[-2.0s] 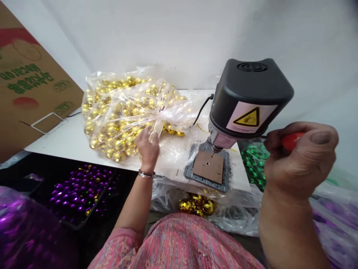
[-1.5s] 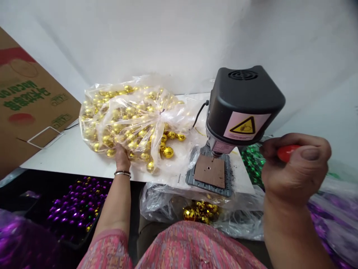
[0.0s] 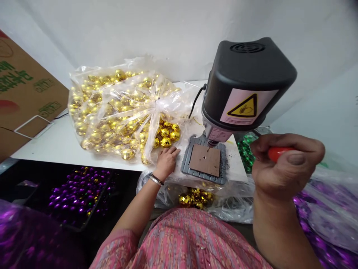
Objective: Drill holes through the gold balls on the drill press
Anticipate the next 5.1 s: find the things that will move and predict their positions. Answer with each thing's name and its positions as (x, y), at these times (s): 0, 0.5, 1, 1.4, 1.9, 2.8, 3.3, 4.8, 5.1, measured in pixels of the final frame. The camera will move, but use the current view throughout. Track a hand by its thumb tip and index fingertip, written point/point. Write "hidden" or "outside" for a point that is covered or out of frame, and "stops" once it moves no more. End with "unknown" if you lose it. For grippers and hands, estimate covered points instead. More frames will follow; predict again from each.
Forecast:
drill press lever with red knob: (279, 154) (278, 156) (279, 156) (281, 155) (301, 101) (300, 87) (302, 87) (256, 161) (284, 146)
gold ball: hidden hidden (185, 149) (199, 152) (199, 151) (202, 152) (206, 153) stops
left hand: (173, 157)/(180, 151) (170, 145)/(166, 135) (181, 145)/(185, 146) (205, 155)/(197, 148) (201, 154)/(196, 143) (205, 156)/(202, 147) (211, 160)/(208, 147) (210, 162)/(210, 149) (209, 163)/(208, 150)
right hand: (296, 154)/(268, 144) (288, 155)/(264, 147) (283, 156)/(266, 146) (282, 155)/(265, 145) (332, 66)/(300, 101) (334, 45)/(301, 84) outside/(303, 86) (251, 163)/(246, 163) (304, 139)/(266, 144)

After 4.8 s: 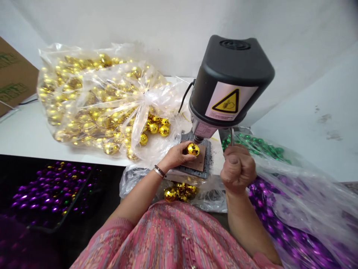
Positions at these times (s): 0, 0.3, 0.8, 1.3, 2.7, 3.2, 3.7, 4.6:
drill press lever with red knob: (235, 155) (259, 142) (260, 140) (259, 141) hidden (266, 149) (250, 159) (263, 131)
gold ball: (164, 130) (164, 130) (164, 131) (167, 134) (192, 149) (193, 151) stops
left hand: (196, 157)/(196, 145) (194, 158)/(194, 146) (162, 133)/(163, 128) (170, 136)/(170, 133) (195, 156)/(196, 144) (195, 157)/(196, 146) (196, 158)/(196, 146) (193, 162)/(195, 146)
right hand: (231, 157)/(227, 157) (275, 135)/(244, 140) (292, 127)/(253, 131) (281, 132)/(247, 134) unknown

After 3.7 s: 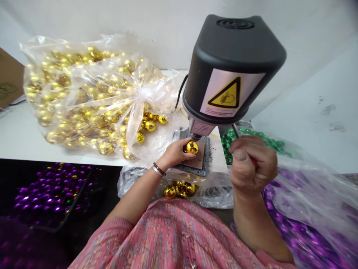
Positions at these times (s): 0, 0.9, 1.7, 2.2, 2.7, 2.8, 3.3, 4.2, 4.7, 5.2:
drill press lever with red knob: (251, 159) (267, 128) (267, 133) (263, 134) (276, 78) (278, 77) (279, 77) (249, 152) (242, 153) (237, 159)
gold ball: hidden hidden (136, 134) (153, 134) (180, 144) (182, 143) (190, 147) stops
left hand: (194, 156)/(195, 144) (192, 160)/(193, 144) (142, 139)/(140, 136) (160, 135)/(157, 134) (185, 146)/(181, 141) (186, 147)/(182, 141) (191, 154)/(191, 140) (193, 156)/(193, 142) stops
right hand: (234, 153)/(231, 151) (295, 115)/(257, 122) (296, 122)/(264, 120) (290, 125)/(258, 125) (300, 32)/(277, 72) (306, 32)/(278, 72) (314, 36)/(278, 73) (240, 150)/(233, 152) (234, 153)/(230, 152) (245, 153)/(233, 151)

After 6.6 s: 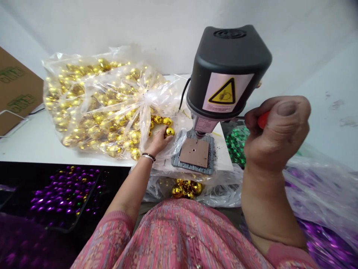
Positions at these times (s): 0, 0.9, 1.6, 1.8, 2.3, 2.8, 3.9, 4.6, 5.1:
drill press lever with red knob: (264, 120) (272, 77) (273, 79) (264, 117) (254, 150) (242, 144) (268, 108) (267, 113) (270, 99)
gold ball: (169, 132) (190, 145) (196, 147) (196, 148) (196, 147) (196, 147) (188, 157) hidden hidden
left hand: (172, 136)/(168, 126) (193, 151)/(190, 139) (196, 155)/(197, 140) (197, 155)/(198, 143) (197, 155)/(199, 142) (197, 156)/(198, 143) (189, 168)/(192, 149) (151, 137)/(147, 130) (177, 143)/(181, 139)
right hand: (289, 99)/(259, 112) (292, 35)/(259, 80) (299, 37)/(261, 79) (268, 98)/(259, 114) (238, 145)/(234, 149) (236, 147)/(233, 150) (301, 77)/(260, 104) (298, 86)/(257, 107) (296, 63)/(270, 98)

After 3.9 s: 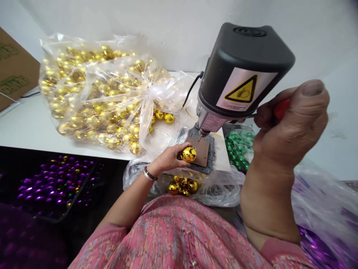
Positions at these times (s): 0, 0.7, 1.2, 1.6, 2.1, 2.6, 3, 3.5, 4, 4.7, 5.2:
drill press lever with red knob: (282, 109) (281, 114) (286, 100) (287, 79) (291, 79) (289, 82) (268, 134) (261, 152) (248, 145) (249, 143) (270, 127)
gold ball: hidden hidden (181, 140) (184, 142) (192, 143) (197, 145) (197, 145) (197, 146) (197, 146) (197, 147) (187, 160)
left hand: (189, 165)/(193, 147) (151, 132)/(148, 124) (180, 139)/(184, 135) (187, 147)/(185, 135) (195, 150)/(194, 138) (196, 152)/(199, 138) (196, 153)/(199, 140) (197, 153)/(199, 140) (197, 154)/(200, 141) (197, 154)/(200, 142) (185, 169)/(191, 151)
right hand: (323, 80)/(274, 106) (319, 89)/(270, 108) (319, 66)/(285, 100) (320, 39)/(286, 80) (350, 25)/(283, 81) (319, 43)/(279, 80) (266, 130)/(253, 130) (238, 143)/(240, 148) (239, 148)/(238, 150) (251, 143)/(244, 145) (292, 112)/(273, 119)

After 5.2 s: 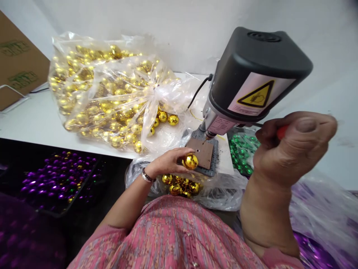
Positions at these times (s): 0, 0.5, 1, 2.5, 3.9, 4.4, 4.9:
drill press lever with red knob: (282, 132) (281, 136) (281, 137) (304, 86) (259, 158) (263, 148) (286, 126)
gold ball: hidden hidden (179, 138) (200, 147) (201, 147) (201, 148) (193, 165)
left hand: (189, 171)/(196, 153) (151, 130)/(149, 127) (177, 141)/(178, 127) (202, 154)/(204, 140) (201, 155)/(203, 143) (201, 156)/(204, 144) (190, 167)/(195, 150)
right hand: (308, 119)/(285, 124) (305, 126)/(283, 128) (298, 127)/(276, 129) (339, 49)/(300, 83) (243, 153)/(245, 157) (262, 146)/(251, 149) (317, 109)/(284, 119)

